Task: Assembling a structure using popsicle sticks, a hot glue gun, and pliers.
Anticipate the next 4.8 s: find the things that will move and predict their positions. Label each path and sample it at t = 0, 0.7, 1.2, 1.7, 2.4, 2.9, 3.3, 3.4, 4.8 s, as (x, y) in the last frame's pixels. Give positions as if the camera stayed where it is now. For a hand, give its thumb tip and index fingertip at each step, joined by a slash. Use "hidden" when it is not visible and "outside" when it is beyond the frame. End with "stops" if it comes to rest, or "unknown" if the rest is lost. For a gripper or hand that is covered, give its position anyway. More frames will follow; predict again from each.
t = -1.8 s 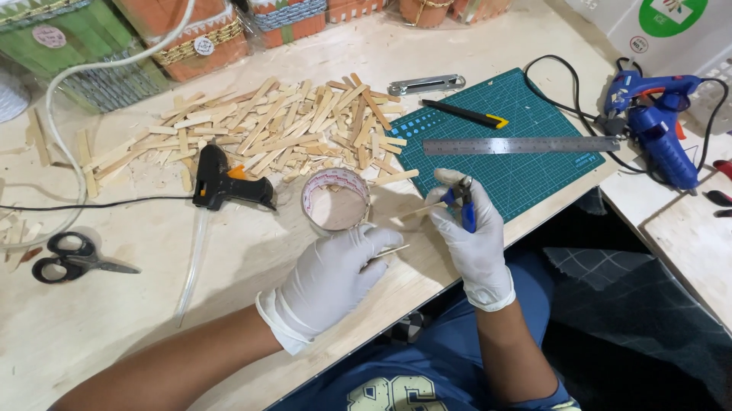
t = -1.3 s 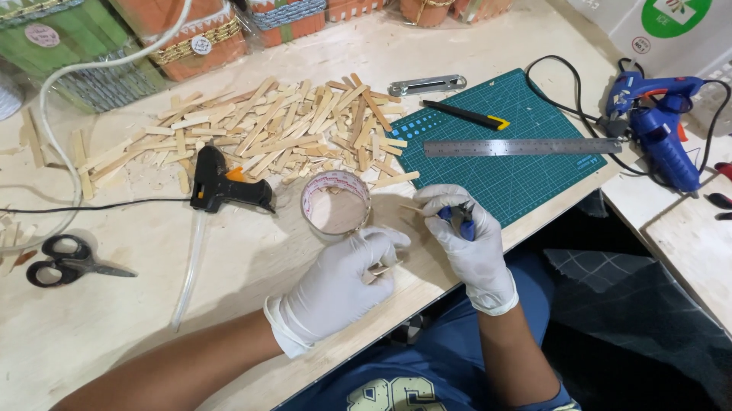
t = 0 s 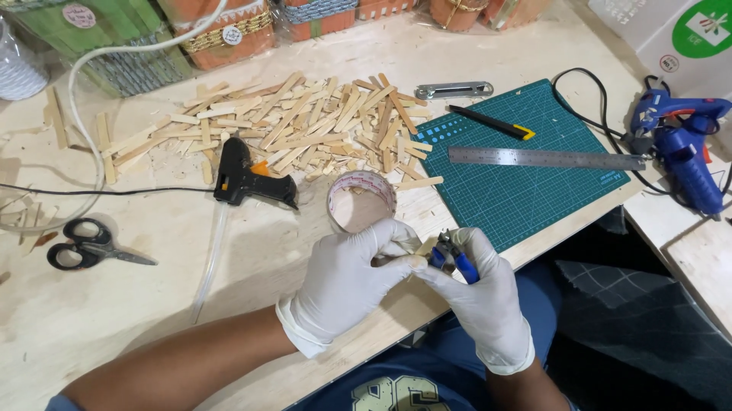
blue-handled cutting pliers: (451, 255) (469, 261) (483, 264) (487, 269) (486, 270) (469, 255) (467, 251) (477, 251) (463, 298)
short popsicle stick piece: hidden (400, 216) (412, 222) (412, 244) hidden hidden hidden hidden hidden
wooden popsicle stick: (426, 248) (415, 259) (423, 242) (423, 247) (422, 258) (416, 252) (417, 256) (423, 255) (431, 271)
left hand: (421, 262)/(409, 248) (407, 232)/(390, 232) (408, 243)/(406, 230) (424, 265)/(418, 251) (422, 265)/(433, 247) (415, 256)/(423, 237) (419, 260)/(430, 246) (426, 262)/(437, 237) (392, 281)/(414, 269)
right hand: (414, 265)/(439, 256) (418, 287)/(431, 273) (425, 269)/(438, 262) (428, 273)/(441, 264) (429, 280)/(441, 268) (429, 283)/(428, 259) (429, 269)/(420, 264) (429, 262)/(427, 263) (463, 312)/(448, 281)

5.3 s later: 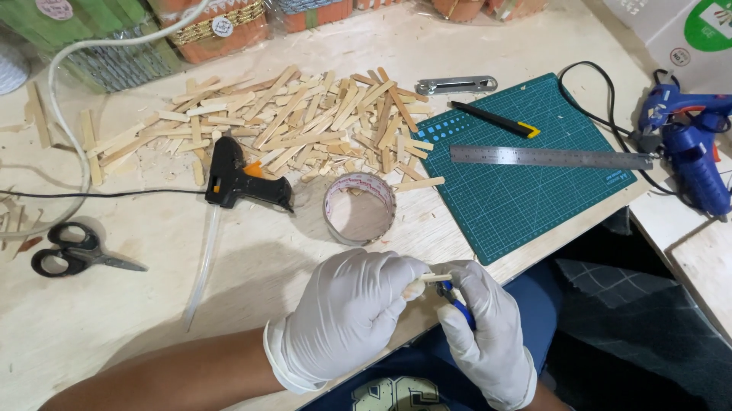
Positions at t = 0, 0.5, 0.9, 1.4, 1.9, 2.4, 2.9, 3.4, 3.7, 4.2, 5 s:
blue-handled cutting pliers: (455, 300) (458, 298) (456, 297) (454, 299) (445, 287) (491, 273) (495, 250) (505, 242) (513, 245) (457, 255) (442, 281)
wooden popsicle stick: (432, 277) (437, 289) (434, 284) (432, 281) (426, 267) (433, 275) (430, 255) (437, 244) (441, 246) (418, 256) (413, 251)
left hand: (397, 293)/(423, 270) (443, 304)/(431, 271) (415, 294)/(432, 274) (421, 292)/(426, 269) (415, 276)/(418, 270) (411, 283)/(404, 292) (406, 268)/(390, 268) (410, 240)/(404, 249) (399, 249)/(405, 238) (410, 261)/(418, 271) (408, 255)/(409, 259)
right hand: (445, 311)/(437, 274) (444, 311)/(448, 270) (445, 307)/(448, 268) (436, 299)/(451, 300) (429, 287)/(448, 295) (458, 284)/(452, 268) (461, 251)/(458, 252) (470, 241)/(467, 243) (476, 246)/(473, 242) (465, 275)/(445, 246) (453, 302)/(444, 270)

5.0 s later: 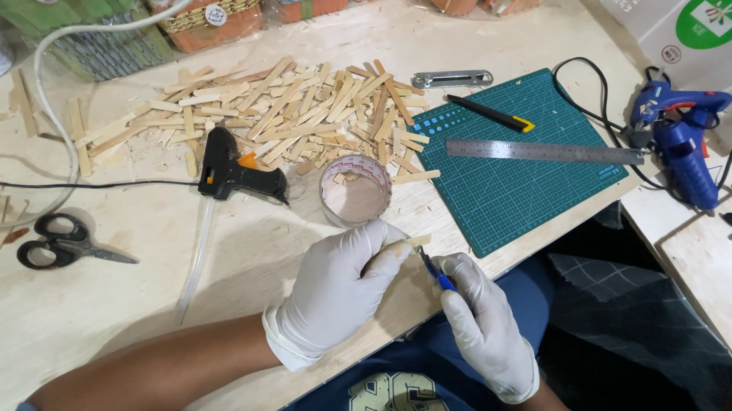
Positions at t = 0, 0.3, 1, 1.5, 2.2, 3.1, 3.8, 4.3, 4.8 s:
wooden popsicle stick: (411, 243) (412, 244) (417, 252) (414, 251) (414, 249) (412, 250) (413, 251) (415, 254) (416, 257)
left hand: (405, 248)/(406, 251) (403, 248)/(397, 257) (405, 259)/(408, 262) (404, 259)/(408, 260) (403, 256)/(409, 254) (402, 261)/(404, 264) (396, 260)/(408, 255) (396, 265)/(411, 255) (402, 264)/(404, 270)
right hand: (450, 295)/(440, 263) (443, 292)/(434, 265) (447, 291)/(437, 285) (434, 284)/(432, 281) (434, 294)/(429, 258) (448, 301)/(445, 263) (440, 297)/(445, 259) (443, 300)/(437, 261) (444, 302)/(443, 264)

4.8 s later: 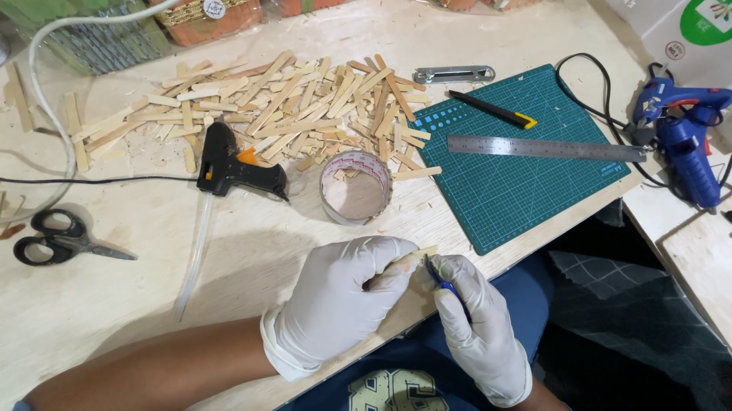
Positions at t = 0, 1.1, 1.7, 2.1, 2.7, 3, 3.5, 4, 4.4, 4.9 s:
blue-handled cutting pliers: (444, 284) (442, 283) (444, 289) (445, 293) (464, 292) (483, 278) (493, 278) (452, 284) stops
wooden popsicle stick: (417, 255) (419, 258) (428, 268) (431, 273) (418, 251) (427, 264) (431, 279) (421, 254) stops
left hand: (403, 261)/(405, 268) (398, 267)/(414, 251) (410, 278)/(415, 279) (414, 281)/(425, 270) (409, 256)/(414, 257) (413, 268)/(427, 265) (426, 286)/(422, 276) (406, 260)/(416, 251) (407, 261)/(412, 263) (407, 263)/(412, 265)
right hand: (445, 300)/(444, 261) (434, 289)/(433, 277) (428, 287)/(448, 298) (426, 291)/(436, 299) (446, 288)/(435, 265) (464, 289)/(448, 270) (456, 274)/(449, 270) (439, 290)/(428, 263) (438, 298)/(447, 256) (435, 294)/(440, 264)

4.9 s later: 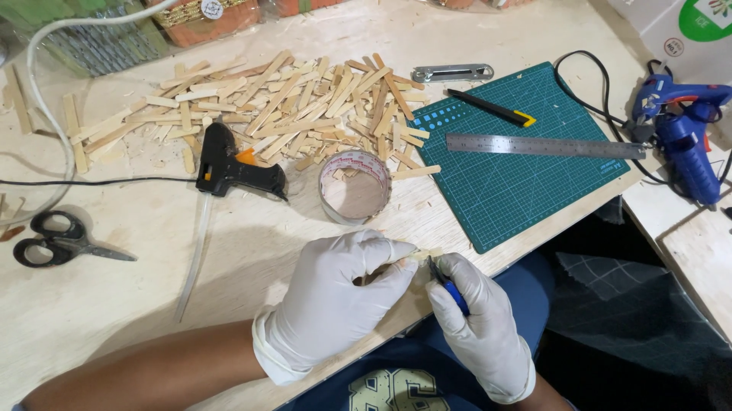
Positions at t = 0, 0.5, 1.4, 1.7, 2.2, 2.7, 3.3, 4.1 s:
right hand: (435, 291)/(440, 261) (433, 286)/(435, 291) (425, 276)/(443, 293) (426, 282)/(414, 260) (429, 290)/(408, 256) (431, 292)/(408, 260) (427, 285)/(436, 292) (421, 302)/(402, 271)

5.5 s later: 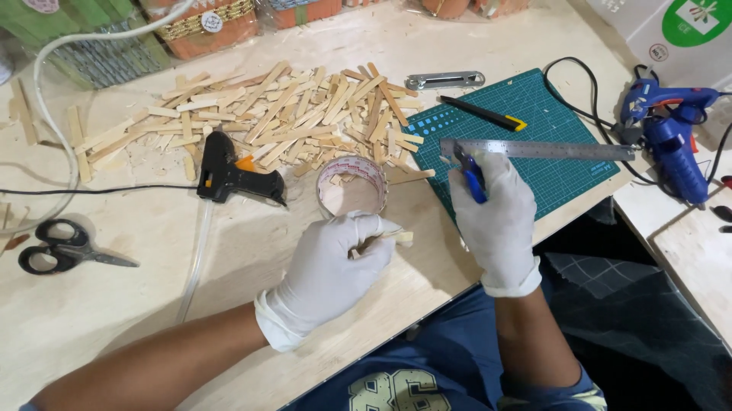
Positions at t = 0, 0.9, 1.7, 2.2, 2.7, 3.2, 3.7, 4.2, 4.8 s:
blue-handled cutting pliers: (470, 172) (437, 232) (419, 213) stops
black and yellow utility knife: (484, 113) (484, 113) (483, 108) (479, 74) (395, 80) (398, 64) (395, 64) (397, 62) (406, 91)
wooden popsicle stick: (395, 236) (391, 228) (378, 226) (304, 145) (360, 68) (346, 60) (335, 50) (346, 47) (370, 68)
left hand: (390, 244)/(399, 249) (395, 224)/(404, 224) (375, 236)/(396, 227) (319, 159)/(343, 170) (361, 79)/(357, 72) (358, 73)/(354, 66) (338, 65)/(351, 69) (347, 62)/(359, 66) (368, 80)/(378, 90)
right hand: (460, 179)/(468, 164) (412, 235)/(423, 208) (487, 115)/(504, 116) (485, 87)/(468, 87) (401, 102)/(388, 102) (406, 93)/(388, 95) (403, 88)/(394, 108) (407, 89)/(397, 110) (411, 103)/(403, 92)

